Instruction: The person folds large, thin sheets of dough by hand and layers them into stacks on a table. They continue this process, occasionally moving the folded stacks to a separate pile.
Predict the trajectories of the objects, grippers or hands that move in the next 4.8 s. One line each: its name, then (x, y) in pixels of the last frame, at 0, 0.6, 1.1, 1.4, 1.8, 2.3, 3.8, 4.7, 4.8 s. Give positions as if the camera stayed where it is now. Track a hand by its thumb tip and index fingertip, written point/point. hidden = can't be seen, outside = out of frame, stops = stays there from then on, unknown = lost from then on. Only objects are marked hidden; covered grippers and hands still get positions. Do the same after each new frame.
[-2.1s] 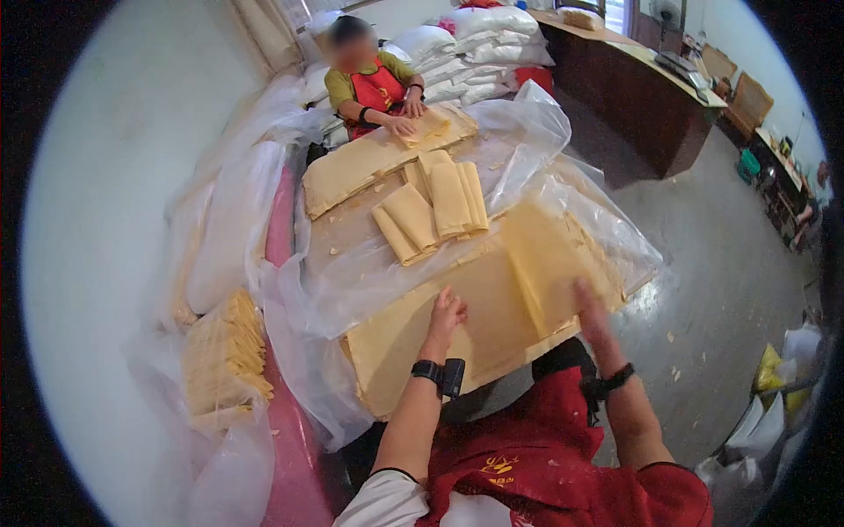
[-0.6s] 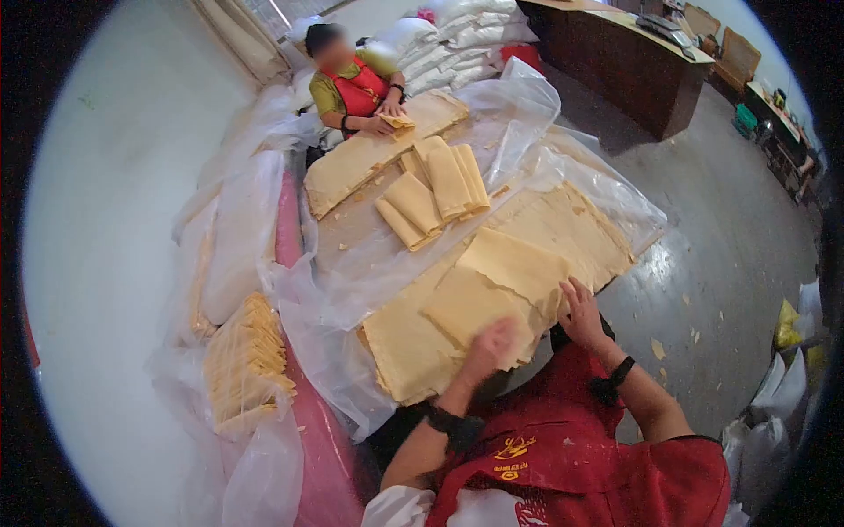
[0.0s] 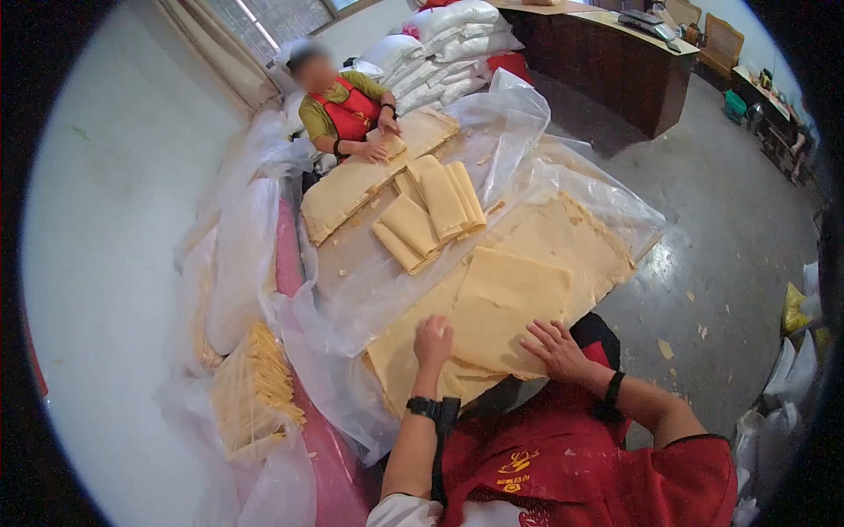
thin yellow dough sheet: (508, 311) (506, 315) (515, 313) (517, 313) (508, 337) (500, 327) (351, 220) (411, 225) (411, 225)
thin yellow dough sheet: hidden hidden hidden hidden (500, 286) (500, 286) (500, 286) (479, 318) (479, 325)
folded yellow dough sheet: (388, 148) (388, 148) (388, 148) (388, 148) (388, 148) (388, 148) (387, 194) (431, 207) (431, 207)
left hand: (455, 331)/(449, 322) (439, 347)/(442, 342) (521, 355)/(523, 322) (496, 348)/(505, 323) (472, 341)/(471, 333) (521, 337)/(518, 312) (363, 253)/(360, 249) (403, 402)/(386, 395) (396, 395)/(385, 389)
right hand: (542, 358)/(523, 340) (542, 335)/(538, 329) (554, 333)/(564, 314) (544, 360)/(532, 332) (548, 320)/(550, 314) (521, 297)/(522, 275) (424, 207)/(423, 194) (475, 388)/(467, 363) (460, 399)/(453, 372)

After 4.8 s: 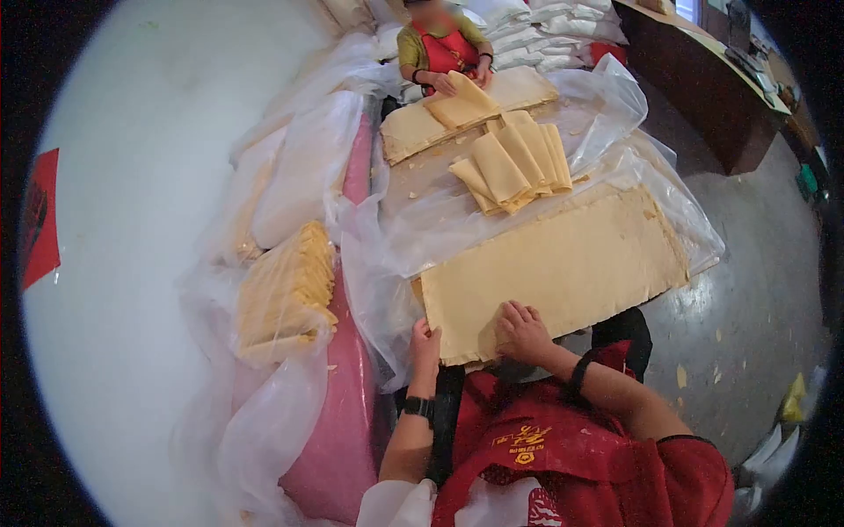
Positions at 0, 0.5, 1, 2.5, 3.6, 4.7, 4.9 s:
thin yellow dough sheet: (554, 274) (534, 292) (529, 267) (561, 266) (581, 253) (570, 250) (571, 245)
left hand: (439, 326)/(429, 319) (462, 296)/(462, 304) (507, 293)/(492, 266) (524, 296)/(527, 269) (529, 245)/(525, 245) (539, 290)/(539, 271) (553, 293)/(552, 279)
right hand: (501, 348)/(503, 319) (476, 336)/(490, 319) (522, 300)/(521, 293) (605, 283)/(604, 285) unknown

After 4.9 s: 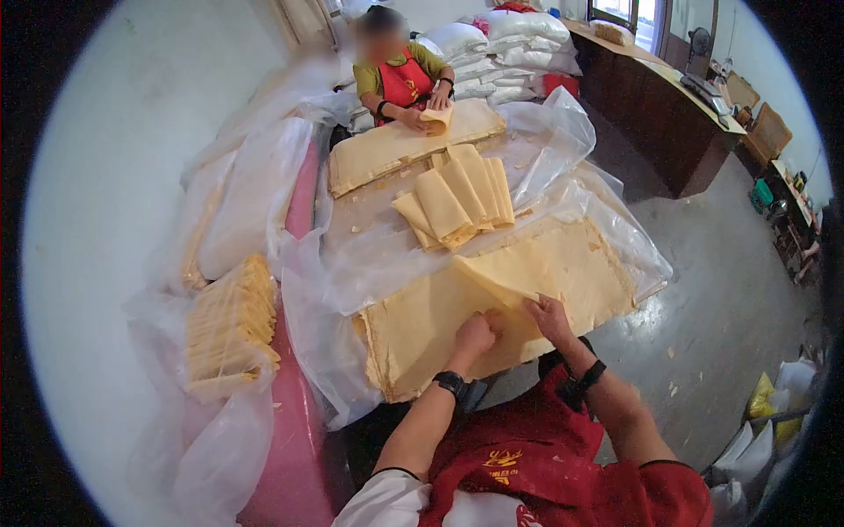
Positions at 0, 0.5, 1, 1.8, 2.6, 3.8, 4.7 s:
thin yellow dough sheet: (512, 283) (509, 294) (523, 265) (486, 314) (466, 321) stops
left hand: (495, 329)/(494, 314) (485, 309)/(482, 299) (507, 267)/(505, 249) (434, 339)/(433, 331) (450, 340)/(449, 335) (482, 331)/(480, 306) (419, 305)/(405, 292)
right hand: (525, 300)/(528, 307) (491, 386)/(479, 368) (590, 287)/(595, 268) (561, 297)/(569, 285) (466, 379)/(455, 351) (692, 232)/(697, 219) (490, 327)/(491, 322)

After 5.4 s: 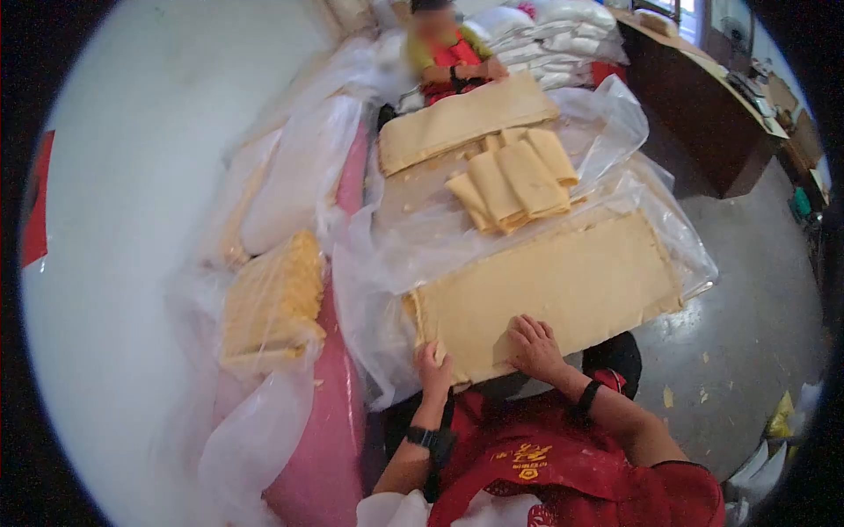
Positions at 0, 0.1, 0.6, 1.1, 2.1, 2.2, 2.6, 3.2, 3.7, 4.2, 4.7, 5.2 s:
thin yellow dough sheet: (547, 292) (548, 295) (522, 287) (592, 273) (630, 259) (625, 258) (618, 253) (617, 253) (617, 247) (619, 254) (553, 300) (550, 329)
left hand: (449, 356)/(435, 343) (451, 355)/(437, 339) (493, 328)/(477, 303) (539, 315)/(532, 289) (600, 241)/(590, 224) (599, 240)/(591, 223) (589, 254)/(588, 242) (575, 259)/(580, 249) (571, 250)/(580, 244) (588, 241)/(603, 238) (489, 319)/(498, 309) (525, 368)/(532, 337)
right hand: (511, 358)/(513, 330) (500, 367)/(503, 337) (538, 308)/(528, 311) (619, 291)/(614, 294) (582, 301)/(584, 285) (556, 350)/(555, 337) (587, 296)/(591, 271) (578, 296)/(583, 276) (568, 283)/(574, 261) (615, 276)/(620, 254) (623, 267)/(626, 276) (622, 328)/(631, 326)

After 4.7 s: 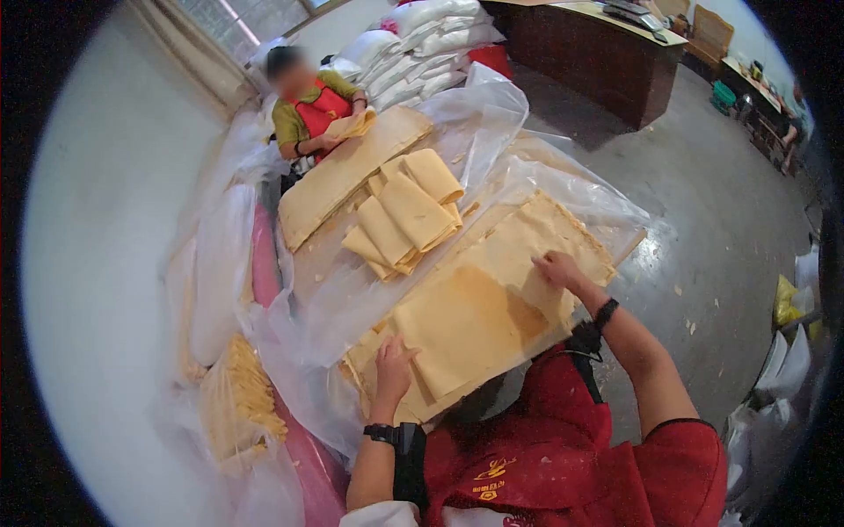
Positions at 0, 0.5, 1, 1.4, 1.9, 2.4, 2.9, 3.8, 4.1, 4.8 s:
thin yellow dough sheet: (471, 323) (482, 347) (467, 355) (446, 346) (456, 332) (434, 353) (433, 349) (445, 353) (435, 353) (423, 352)
left hand: (413, 363)/(418, 351) (467, 395)/(461, 366) (488, 417)/(483, 388) (493, 404)/(480, 378) (477, 368)/(476, 348) (397, 390)/(391, 377) (426, 392)/(404, 376) (407, 376)/(402, 368) (444, 360)/(436, 336) (371, 361)/(360, 353)
right hand: (534, 261)/(544, 266) (552, 324)/(563, 316) (523, 393)/(515, 397) (493, 378)/(492, 370) (514, 337)/(517, 330) (490, 390)/(471, 385) (476, 343)/(484, 336) (465, 341)/(470, 337) (455, 332)/(464, 319) (442, 326)/(447, 317)

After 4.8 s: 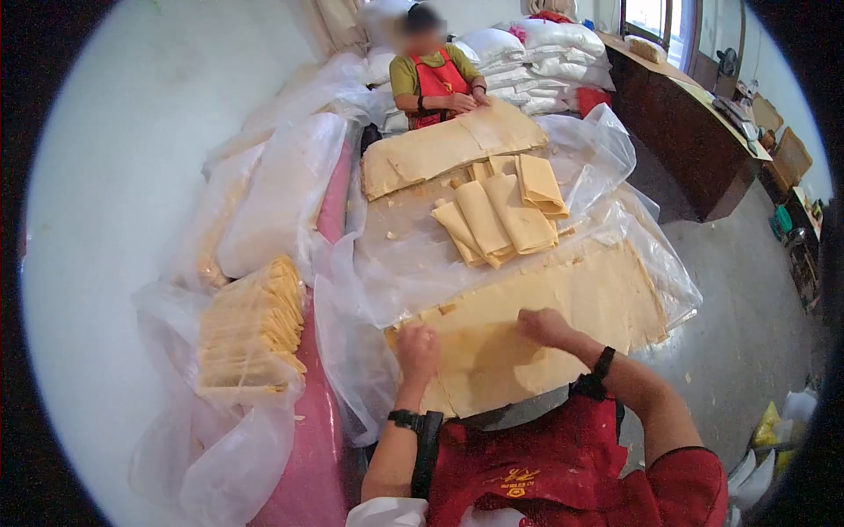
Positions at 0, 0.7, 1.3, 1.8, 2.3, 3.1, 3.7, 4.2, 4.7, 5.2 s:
thin yellow dough sheet: (477, 348) (504, 225) stops
thin yellow dough sheet: (554, 306) (536, 326) (575, 308) (578, 312) (600, 294) (524, 338) (503, 381) (492, 389) (502, 400) (502, 340)
torn scrap of yellow dough: hidden hidden hidden hidden hidden (631, 290) (631, 290) (631, 290) (605, 306) (613, 306)
left hand: (435, 338)/(428, 327) (462, 371)/(456, 376) (558, 347)/(557, 320) (560, 301)/(546, 277) (608, 296)/(605, 288) (491, 332)/(497, 323) (479, 387)/(491, 379) (486, 423)/(500, 412) (464, 396)/(472, 388) (462, 303)/(457, 291)
right hand: (519, 328)/(525, 321) (491, 416)/(491, 379) (619, 330)/(613, 335) (625, 339)/(620, 339) (598, 371)/(603, 351) (633, 323)/(616, 324) (571, 373)/(567, 328) (500, 403)/(506, 392) (601, 297)/(615, 273) (562, 369)/(553, 358)

